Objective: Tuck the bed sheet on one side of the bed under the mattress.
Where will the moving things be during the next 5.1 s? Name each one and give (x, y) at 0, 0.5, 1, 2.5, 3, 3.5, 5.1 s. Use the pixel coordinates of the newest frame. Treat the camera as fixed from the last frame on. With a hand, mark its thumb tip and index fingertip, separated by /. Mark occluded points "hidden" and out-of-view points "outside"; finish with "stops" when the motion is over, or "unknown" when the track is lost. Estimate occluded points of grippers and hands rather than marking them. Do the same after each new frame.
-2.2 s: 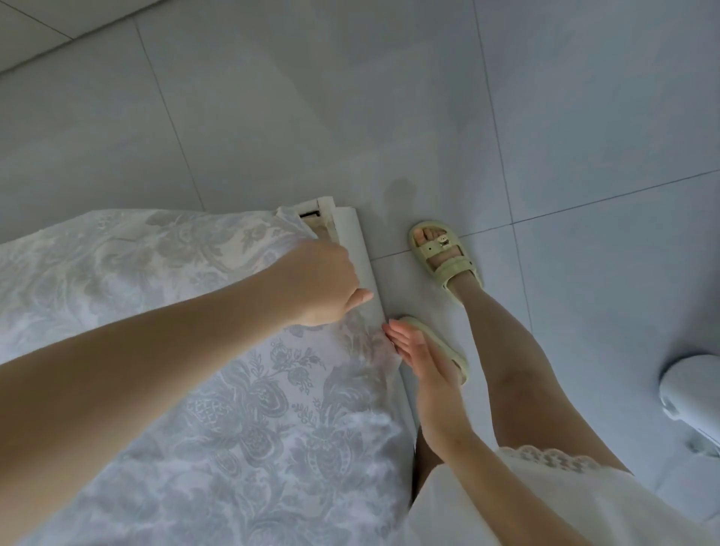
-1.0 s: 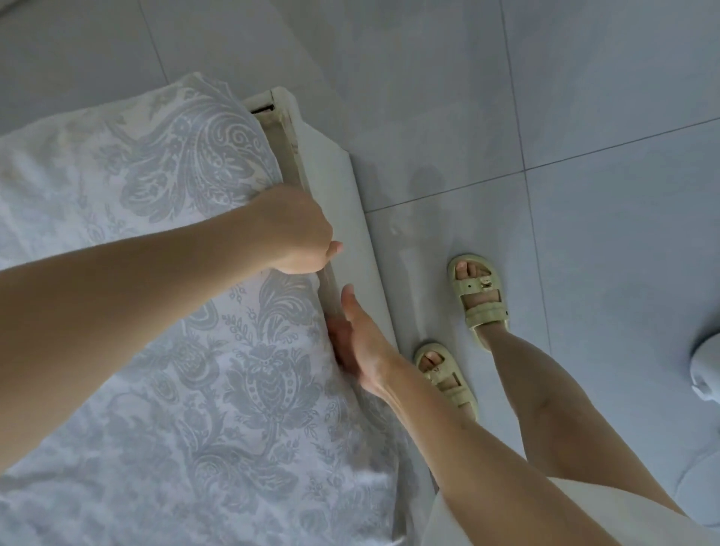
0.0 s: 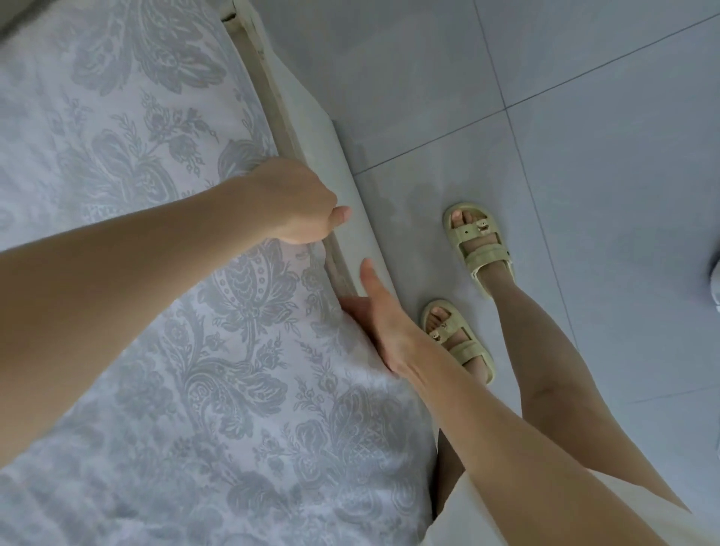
grey floral bed sheet: (202, 326) (216, 354) (225, 315) (289, 499) (318, 495) outside outside
left hand: (354, 205)/(311, 212) (367, 260)/(322, 257) (419, 306)/(371, 305) unknown
right hand: (362, 261)/(308, 296) (427, 326)/(381, 350) (422, 342)/(377, 362) (484, 446)/(431, 463) (472, 521)/(453, 524) (452, 530)/(405, 529) outside

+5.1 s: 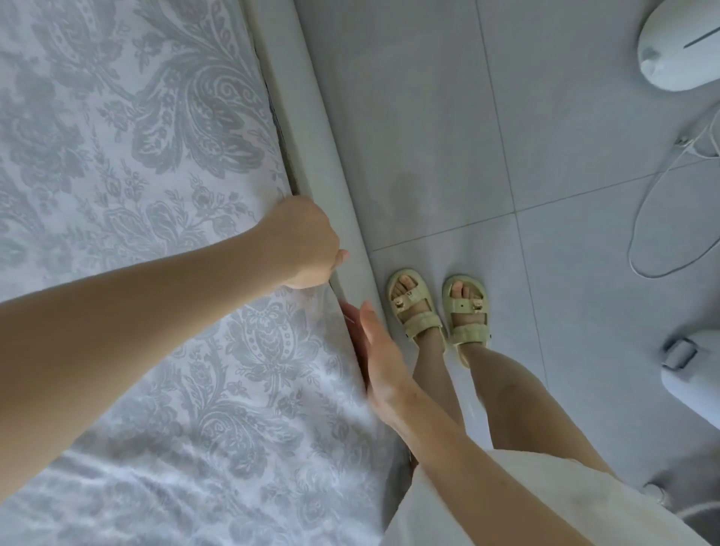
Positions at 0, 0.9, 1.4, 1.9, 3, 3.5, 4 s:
grey floral bed sheet: (186, 236) (190, 341) (209, 348) (188, 345) (214, 408) (231, 472) (229, 497)
left hand: (357, 244)/(306, 254) (351, 219)/(304, 245) (364, 255)/(295, 262) (388, 263)/(326, 270) (389, 403)/(361, 398) (401, 453)/(376, 438) (423, 471)/(389, 459)
right hand: (363, 304)/(325, 307) (374, 306)/(329, 316) (387, 307)/(335, 348) (351, 296)/(304, 325) (420, 426)/(403, 419) (427, 478)/(405, 469) (429, 469)/(375, 481)

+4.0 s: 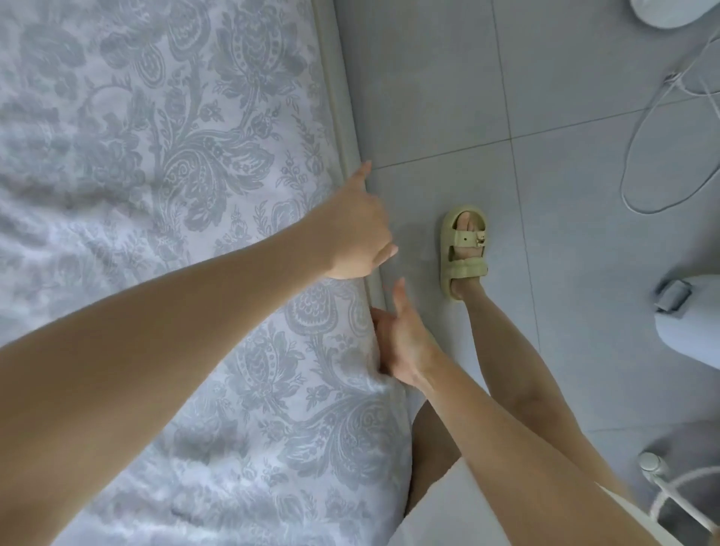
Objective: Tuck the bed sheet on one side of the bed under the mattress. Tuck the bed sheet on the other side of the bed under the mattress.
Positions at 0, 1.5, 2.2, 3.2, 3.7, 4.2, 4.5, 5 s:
grey floral bed sheet: (180, 236) (274, 474) outside (295, 488) outside outside stops
left hand: (394, 241)/(360, 250) (407, 359)/(353, 369) (427, 466)/(388, 447) (431, 517)/(387, 504) (430, 506)/(385, 495) (418, 525)/(410, 511) outside outside
right hand: (402, 277)/(343, 308) (405, 407)/(349, 433) (463, 491)/(442, 505) (443, 531)/outside outside outside outside outside

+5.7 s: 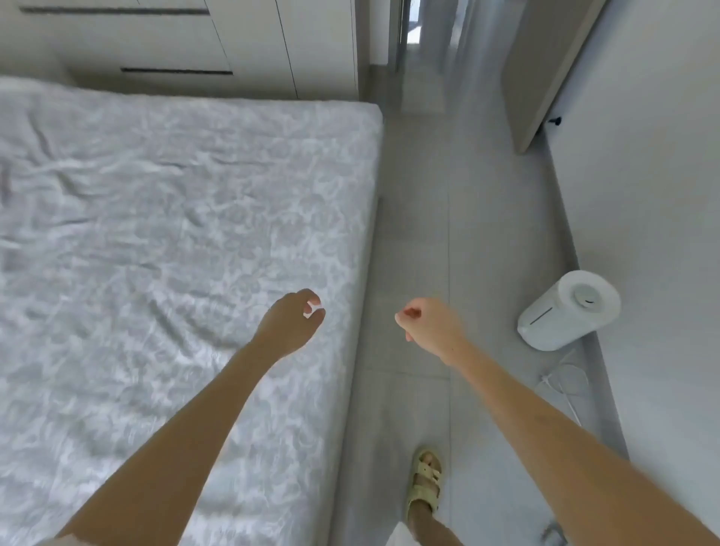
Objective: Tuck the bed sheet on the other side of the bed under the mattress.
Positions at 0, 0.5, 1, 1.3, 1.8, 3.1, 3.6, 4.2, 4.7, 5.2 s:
grey floral bed sheet: (180, 293) (180, 293) (180, 293) (180, 293) (180, 293) (204, 120) (201, 77) (206, 102) (154, 87) (154, 87)
left hand: (322, 307)/(319, 303) (338, 77)/(340, 83) outside outside (281, 46)/(268, 50) (215, 96)/(220, 96) (226, 89)/(222, 97) (226, 101)/(220, 105) (180, 84)/(176, 90) (121, 85)/(118, 91)
right hand: (400, 316)/(401, 328) (420, 78)/(424, 91) outside outside (315, 27)/(316, 27) (231, 97)/(235, 103) (229, 74)/(234, 72) (249, 96)/(247, 96) (193, 79)/(196, 85) (137, 101)/(146, 109)

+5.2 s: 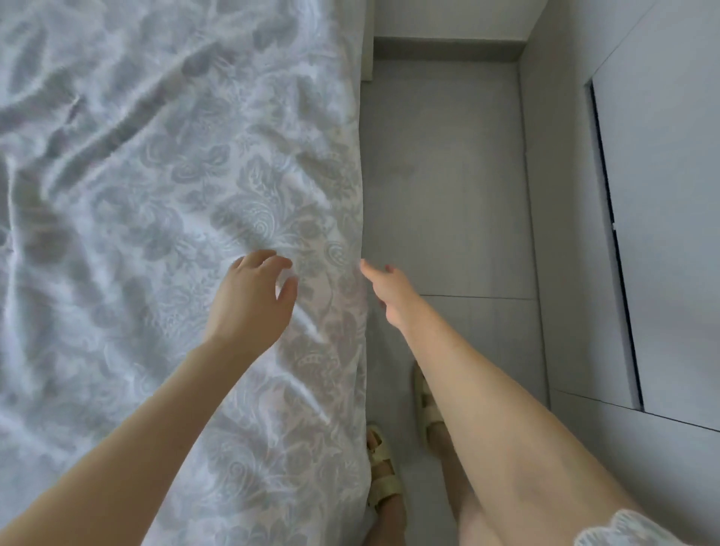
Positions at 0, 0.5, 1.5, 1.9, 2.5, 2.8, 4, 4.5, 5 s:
grey floral bed sheet: (180, 259) (199, 151) (230, 65) (216, 11) outside outside outside outside outside
left hand: (291, 274)/(288, 259) (312, 163)/(302, 174) (341, 39)/(332, 63) outside outside outside outside outside outside
right hand: (357, 261)/(371, 268) (321, 240)/(301, 245) (359, 119)/(364, 128) (380, 65)/(376, 72) outside outside outside outside outside

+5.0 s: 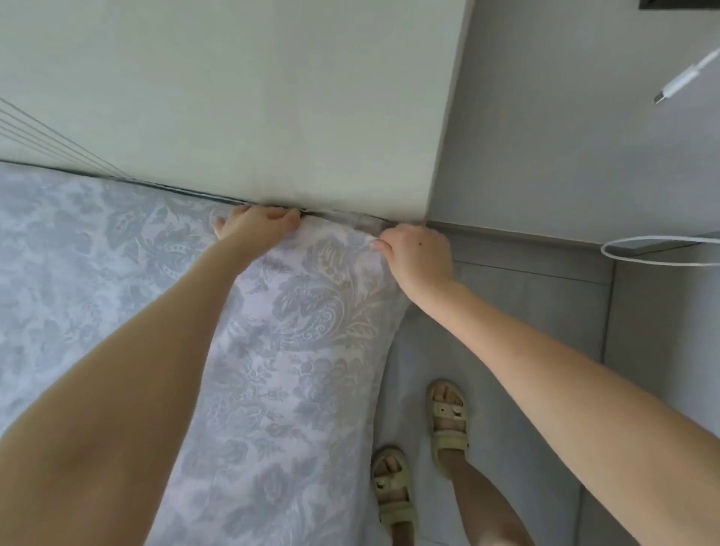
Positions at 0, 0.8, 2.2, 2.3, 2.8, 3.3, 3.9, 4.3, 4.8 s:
grey floral bed sheet: (231, 355) (254, 360) (231, 336) (239, 332) (251, 322) (168, 326) (130, 333) (145, 334) (150, 357)
red mattress: hidden hidden hidden hidden hidden (282, 222) (83, 148) (128, 169) (118, 169)
left hand: (301, 210)/(296, 213) (326, 222)/(326, 221) (301, 243)/(309, 235) (318, 231)/(322, 224) (328, 210)/(330, 219) (310, 165)/(324, 210) (288, 153)/(296, 174) (296, 183)/(322, 224) (304, 182)/(302, 244)
right hand: (369, 235)/(384, 247) (395, 268)/(405, 288) (371, 259)/(383, 252) (372, 259)/(387, 249) (360, 236)/(368, 227) (288, 267)/(300, 219) (328, 196)/(321, 215) (347, 231)/(343, 236) (330, 249)/(281, 253)

